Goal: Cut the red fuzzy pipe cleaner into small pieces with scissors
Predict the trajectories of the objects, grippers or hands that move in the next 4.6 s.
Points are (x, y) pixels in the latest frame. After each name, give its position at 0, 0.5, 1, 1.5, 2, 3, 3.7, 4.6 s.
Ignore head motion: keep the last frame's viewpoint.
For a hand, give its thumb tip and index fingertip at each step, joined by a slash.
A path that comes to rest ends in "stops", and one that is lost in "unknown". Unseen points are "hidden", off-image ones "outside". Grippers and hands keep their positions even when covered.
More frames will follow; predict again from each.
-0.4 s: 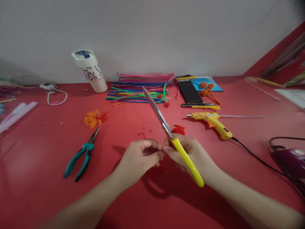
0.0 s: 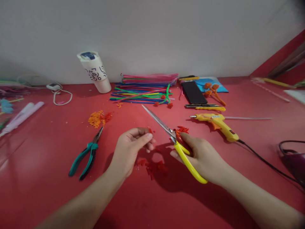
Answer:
yellow-handled scissors: (174, 138) (168, 144) (168, 145) (168, 145) (170, 141) (178, 134) (171, 143) (170, 145)
small red pipe cleaner piece: (151, 131) (137, 124) (137, 124) (137, 124) (140, 125) (168, 152) (146, 129) (140, 125)
left hand: (152, 135)/(151, 135) (140, 128)/(141, 129) (140, 128)/(140, 129) (139, 128)/(141, 128) (141, 127)/(142, 129) (169, 156)/(168, 155) (148, 132)/(148, 131) (142, 128)/(144, 128)
right hand: (171, 152)/(182, 151) (170, 153)/(179, 152) (168, 156)/(178, 154) (168, 155)/(180, 155) (169, 151)/(180, 152) (173, 153)/(175, 153) (170, 155)/(178, 151) (168, 154)/(179, 153)

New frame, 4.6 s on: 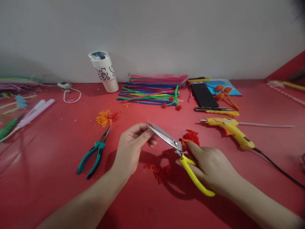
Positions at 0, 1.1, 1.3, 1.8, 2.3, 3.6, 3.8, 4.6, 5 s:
yellow-handled scissors: (179, 149) (199, 134) (200, 136) (190, 141) (179, 148) (175, 148) (175, 148) (174, 129) (176, 126)
small red pipe cleaner piece: (151, 127) (177, 153) (182, 161) (177, 157) (152, 128) (147, 127) (147, 127) (165, 145) (169, 141)
left hand: (153, 130)/(155, 130) (178, 156)/(178, 159) (183, 162)/(183, 167) (178, 160)/(178, 160) (154, 131)/(155, 134) (149, 131)/(149, 134) (149, 131)/(149, 134) (162, 148)/(165, 150) (164, 140)/(167, 151)
right hand: (178, 159)/(188, 158) (184, 150)/(182, 152) (185, 155)/(186, 159) (182, 155)/(187, 159) (178, 158)/(187, 156) (177, 157)/(186, 156) (177, 157)/(187, 158) (171, 146)/(175, 148) (170, 144)/(175, 150)

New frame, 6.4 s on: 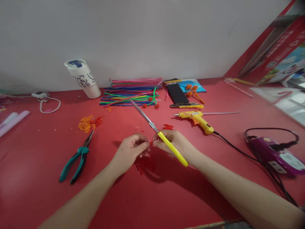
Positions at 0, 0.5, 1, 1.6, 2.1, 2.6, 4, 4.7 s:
yellow-handled scissors: (157, 131) (157, 130) (154, 136) (159, 126) (153, 126) (160, 136) (155, 145) (156, 146)
small red pipe cleaner piece: (151, 144) (141, 142) (149, 144) (135, 136) (145, 141) (151, 148) (128, 129) (127, 128)
left hand: (149, 143)/(148, 146) (145, 142)/(145, 141) (150, 147)/(148, 149) (136, 136)/(135, 144) (146, 145)/(146, 146) (148, 153)/(149, 152) (131, 132)/(130, 134) (130, 131)/(129, 133)
right hand: (155, 144)/(160, 145) (155, 145)/(159, 147) (152, 148)/(156, 148) (157, 141)/(160, 142) (150, 141)/(154, 143) (154, 150)/(157, 150) (151, 158)/(158, 160) (153, 159)/(159, 159)

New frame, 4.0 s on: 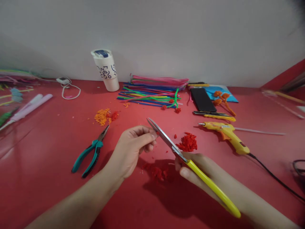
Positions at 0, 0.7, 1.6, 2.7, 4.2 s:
yellow-handled scissors: (181, 156) (181, 157) (178, 156) (192, 141) (182, 150)
small red pipe cleaner piece: (157, 133) (156, 132) (153, 132) (156, 140) (161, 137)
left hand: (156, 136)/(155, 139) (155, 135)/(155, 137) (153, 134)/(153, 137) (162, 145)/(164, 142) (162, 141)/(159, 135)
right hand: (177, 172)/(181, 174) (179, 174)/(182, 173) (176, 169)/(183, 175) (182, 156)/(185, 159) (181, 158)/(193, 159)

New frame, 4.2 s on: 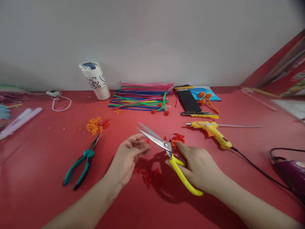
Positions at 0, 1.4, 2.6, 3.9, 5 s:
yellow-handled scissors: (169, 151) (166, 154) (165, 155) (178, 144) (165, 154)
small red pipe cleaner piece: (148, 141) (136, 133) (135, 134) (164, 161) (136, 135)
left hand: (148, 145)/(146, 139) (138, 139)/(136, 139) (137, 137)/(135, 138) (165, 164)/(165, 166) (138, 139)/(137, 140)
right hand: (168, 158)/(180, 158) (167, 162)/(176, 161) (166, 163)/(176, 166) (165, 160)/(168, 161) (165, 163)/(176, 162)

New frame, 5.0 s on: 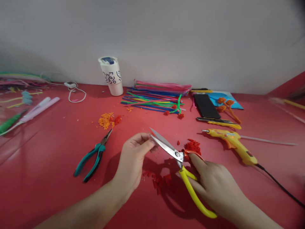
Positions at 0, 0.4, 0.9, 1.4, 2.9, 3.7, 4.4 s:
yellow-handled scissors: (180, 160) (180, 159) (180, 159) (198, 153) (180, 160) stops
small red pipe cleaner piece: (153, 136) (154, 135) (152, 135) (176, 155) (153, 134) (152, 134) (155, 134)
left hand: (155, 140)/(155, 142) (155, 139)/(155, 141) (154, 138)/(155, 140) (177, 159)/(178, 161) (155, 140)/(155, 142) (154, 139)/(154, 141) (156, 138)/(157, 138)
right hand: (181, 170)/(192, 171) (181, 170)/(191, 171) (182, 168)/(194, 173) (185, 164)/(186, 170) (181, 172)/(192, 171) (183, 168)/(196, 173) (181, 171)/(193, 174)

